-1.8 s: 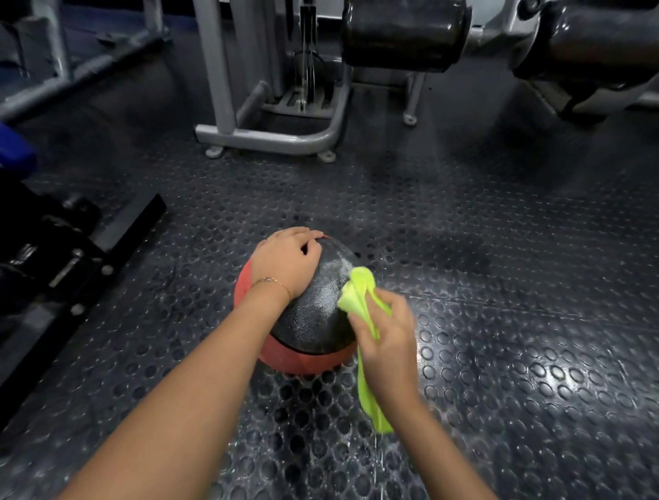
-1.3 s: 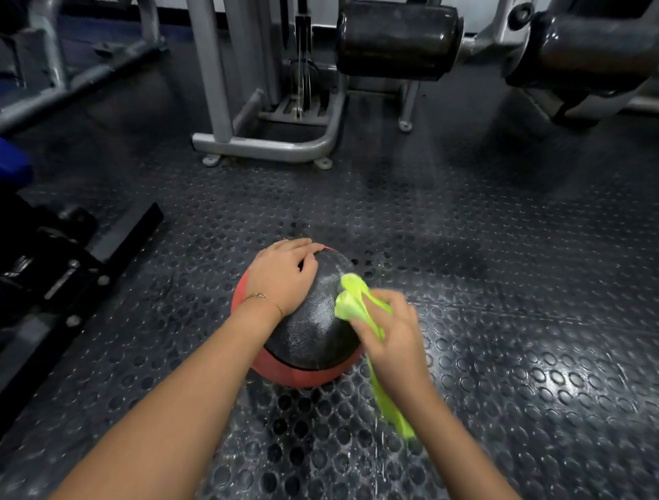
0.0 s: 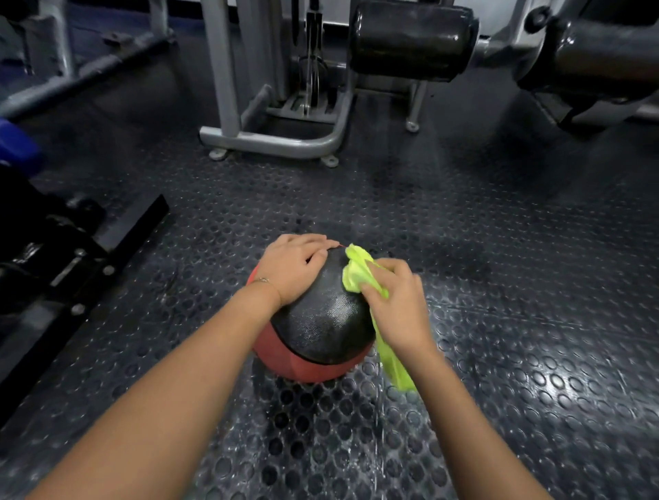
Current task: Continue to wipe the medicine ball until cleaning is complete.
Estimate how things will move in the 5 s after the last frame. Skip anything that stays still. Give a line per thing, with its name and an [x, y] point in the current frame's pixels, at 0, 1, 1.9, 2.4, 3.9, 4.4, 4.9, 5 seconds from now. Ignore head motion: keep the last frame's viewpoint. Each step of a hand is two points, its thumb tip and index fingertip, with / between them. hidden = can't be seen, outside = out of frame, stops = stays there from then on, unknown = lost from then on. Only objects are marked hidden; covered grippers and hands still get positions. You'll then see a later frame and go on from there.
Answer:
red and black medicine ball: [314, 312] [327, 314] [334, 320] [333, 326] [355, 366] stops
neon yellow cloth: [378, 314] [396, 329] [393, 362] [387, 340] [421, 376] [429, 400] [436, 382] [425, 384]
left hand: [328, 247]/[342, 242] [336, 248]/[349, 242] [348, 253]/[357, 242] [340, 263]/[353, 251] [329, 313]/[339, 285] [356, 291]/[348, 275] [356, 291]/[360, 276] [355, 288]/[362, 276]
right hand: [363, 281]/[360, 260] [386, 279]/[388, 276] [405, 307]/[406, 302] [375, 314]/[375, 289] [404, 310]/[409, 301] [425, 333]/[418, 339] [422, 314]/[421, 328] [412, 328]/[407, 328]

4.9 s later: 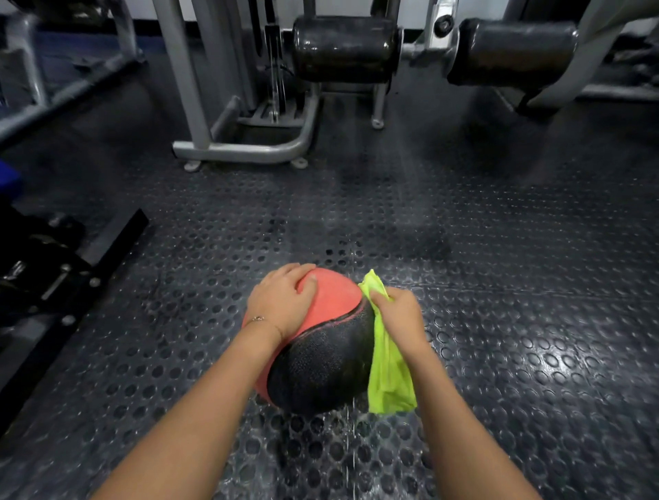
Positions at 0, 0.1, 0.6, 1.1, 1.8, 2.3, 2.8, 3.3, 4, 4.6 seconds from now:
red and black medicine ball: [312, 341] [312, 342] [294, 348] [283, 352] [297, 354] [301, 356] [298, 345] [298, 341] [297, 341] [298, 333]
neon yellow cloth: [386, 345] [373, 345] [348, 353] [326, 362] [356, 342] [360, 346] [350, 343] [360, 335] [327, 364] [349, 308]
left hand: [309, 273]/[315, 261] [308, 271]/[317, 261] [300, 282]/[300, 262] [255, 284]/[253, 276] [277, 278]/[281, 269] [281, 278]/[289, 272] [297, 278]/[295, 263] [287, 268]/[292, 259] [288, 266]/[298, 259] [282, 259]/[289, 252]
right hand: [371, 288]/[371, 300] [358, 300]/[357, 301] [333, 314]/[337, 295] [307, 316]/[317, 297] [337, 284]/[346, 284] [344, 288]/[349, 294] [340, 288]/[345, 281] [353, 277]/[358, 277] [330, 323]/[329, 324] [342, 264]/[340, 256]

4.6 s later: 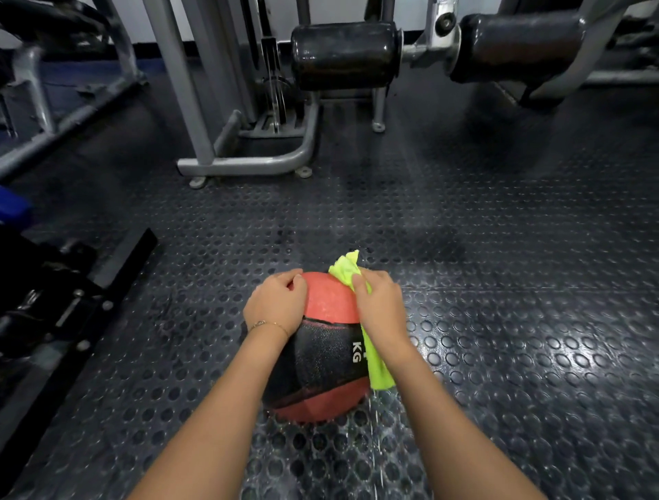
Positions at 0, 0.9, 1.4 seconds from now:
red and black medicine ball: [314, 346] [317, 349] [333, 352]
neon yellow cloth: [367, 320] [376, 337] [427, 322]
left hand: [295, 273]/[301, 265] [312, 274]/[319, 269] [364, 227]/[352, 215]
right hand: [357, 274]/[354, 266] [375, 286]/[374, 279] [415, 331]/[427, 307]

